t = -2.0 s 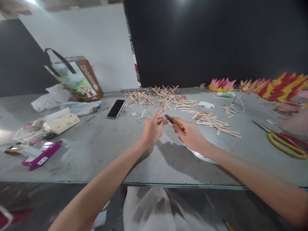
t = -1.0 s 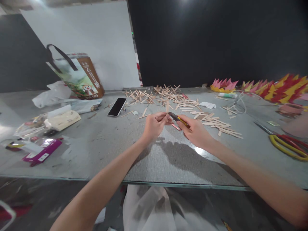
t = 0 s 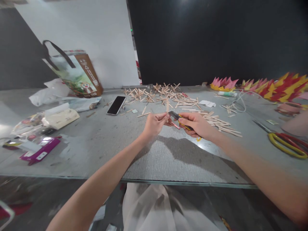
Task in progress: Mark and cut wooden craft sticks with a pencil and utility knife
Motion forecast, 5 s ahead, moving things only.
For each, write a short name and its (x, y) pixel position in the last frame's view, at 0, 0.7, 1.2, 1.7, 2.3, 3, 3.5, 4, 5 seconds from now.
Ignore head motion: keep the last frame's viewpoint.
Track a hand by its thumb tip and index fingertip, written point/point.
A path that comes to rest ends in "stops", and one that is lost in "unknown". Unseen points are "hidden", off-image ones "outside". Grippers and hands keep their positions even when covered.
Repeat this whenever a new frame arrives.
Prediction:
yellow and black utility knife: (183, 123) (187, 115) (184, 118) (182, 121) (176, 126) (184, 119) (182, 120) (184, 119) (177, 123)
wooden craft stick: (167, 108) (169, 111) (173, 124) (171, 123) (171, 127) (170, 121) (167, 117) (169, 119) (171, 125)
left hand: (173, 114)/(172, 122) (172, 115)/(170, 118) (177, 127)/(175, 129) (177, 123)/(172, 131) (175, 123)/(174, 128) (168, 119)/(169, 123) (175, 121)/(171, 119) (176, 124)/(170, 115) (171, 130)/(172, 121)
right hand: (177, 119)/(178, 123) (182, 114)/(182, 118) (175, 123)/(177, 123) (176, 122)/(182, 128) (176, 127)/(175, 127) (176, 121)/(182, 127) (173, 123)/(179, 128) (175, 122)/(176, 120) (173, 124)/(177, 127)

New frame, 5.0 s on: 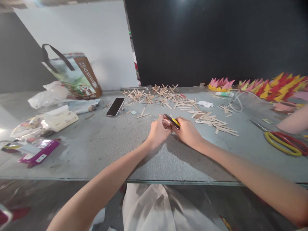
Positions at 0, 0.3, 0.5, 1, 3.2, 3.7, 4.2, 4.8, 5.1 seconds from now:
yellow and black utility knife: (175, 123) (177, 122) (177, 121) (190, 112) (178, 131) (174, 132) (174, 131) (180, 129) (181, 129)
wooden craft stick: (169, 126) (170, 125) (170, 125) (174, 115) (170, 135) stops
left hand: (170, 130)/(171, 122) (171, 130)/(171, 120) (170, 131)/(171, 119) (175, 121)/(170, 114) (165, 136)/(164, 136) (165, 136)/(164, 136) (166, 136)/(164, 136) (165, 136)/(164, 137) (165, 134)/(163, 135)
right hand: (172, 124)/(175, 128) (173, 125)/(175, 127) (170, 127)/(172, 129) (179, 112)/(178, 111) (177, 133)/(176, 137) (177, 132)/(179, 137) (176, 131)/(180, 137) (173, 133)/(182, 133) (174, 131)/(179, 134)

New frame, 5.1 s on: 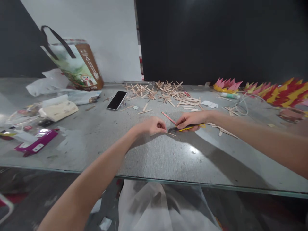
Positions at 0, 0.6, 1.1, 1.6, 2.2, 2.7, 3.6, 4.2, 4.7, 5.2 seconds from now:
yellow and black utility knife: (185, 128) (194, 130) (194, 130) (190, 129) (186, 118) (185, 119) (183, 124) (186, 125) (189, 114) (182, 120)
wooden craft stick: (170, 134) (178, 122) (180, 120) (176, 112) (166, 105) (168, 106) (170, 106) (171, 105) (178, 115) (177, 117)
left hand: (167, 132)/(165, 133) (173, 116)/(171, 121) (175, 115)/(173, 122) (173, 112)/(169, 121) (174, 110)/(170, 119) (175, 112)/(169, 121) (175, 114)/(169, 123) (175, 114)/(168, 123) (183, 122)/(175, 130) (181, 122)/(175, 130)
right hand: (177, 130)/(182, 133) (184, 125)/(186, 130) (186, 125)/(189, 131) (183, 122)/(187, 128) (181, 117)/(182, 126) (179, 119)/(181, 127) (180, 118)/(180, 126) (181, 116)/(178, 121) (178, 119)/(180, 116) (177, 120)/(176, 121)

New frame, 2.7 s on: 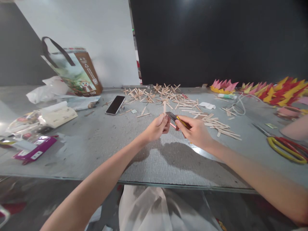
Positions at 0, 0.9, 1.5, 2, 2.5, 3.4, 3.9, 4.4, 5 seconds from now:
yellow and black utility knife: (181, 122) (180, 127) (183, 128) (186, 117) (179, 123) (186, 115) (191, 111) (195, 108) (185, 116)
wooden craft stick: (165, 109) (166, 110) (167, 108) (175, 118) (174, 120) (184, 139) (200, 152) (191, 151) (159, 103)
left hand: (172, 115)/(166, 124) (171, 117)/(166, 126) (172, 117)/(166, 126) (179, 125)/(173, 132) (179, 125)/(172, 132) (175, 126)/(177, 129) (184, 140)/(188, 140) (187, 147)/(186, 148) (159, 107)/(159, 109)
right hand: (176, 122)/(179, 130) (177, 121)/(177, 129) (178, 119)/(175, 124) (175, 121)/(178, 119) (174, 123)/(174, 124) (177, 118)/(181, 123) (183, 112)/(185, 116) (186, 108)/(191, 113) (181, 116)/(178, 109)

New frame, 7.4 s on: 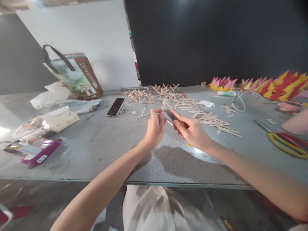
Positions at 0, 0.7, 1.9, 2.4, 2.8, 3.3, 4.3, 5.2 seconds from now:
yellow and black utility knife: (178, 123) (178, 123) (176, 127) (177, 127) (188, 117) (181, 119) stops
wooden craft stick: (164, 106) (166, 108) (165, 106) (166, 106) (171, 112) (173, 117) (170, 114) (174, 117)
left hand: (162, 113)/(162, 114) (165, 115)/(164, 116) (165, 110)/(163, 120) (163, 112)/(165, 120) (168, 116)/(170, 123) (171, 121)/(172, 126) (170, 122)/(172, 124) (172, 124)/(174, 126)
right hand: (175, 122)/(170, 110) (174, 123)/(167, 113) (173, 122)/(168, 110) (175, 119)/(171, 107) (177, 117)/(177, 117) (175, 120)/(175, 120) stops

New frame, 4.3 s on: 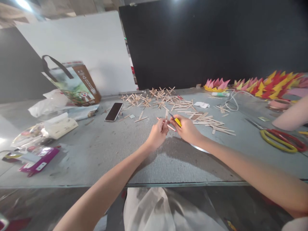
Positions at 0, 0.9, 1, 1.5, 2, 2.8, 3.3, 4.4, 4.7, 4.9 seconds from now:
yellow and black utility knife: (177, 121) (177, 122) (177, 121) (172, 123) (176, 122) (176, 123) (175, 123) (178, 133) (178, 131) (178, 129)
wooden craft stick: (167, 117) (170, 119) (170, 119) (169, 125) (156, 110) (163, 111) stops
left hand: (167, 124)/(169, 126) (168, 126)/(170, 127) (169, 126)/(170, 128) (169, 127)/(172, 128) (158, 116)/(161, 119) (162, 118)/(165, 121) stops

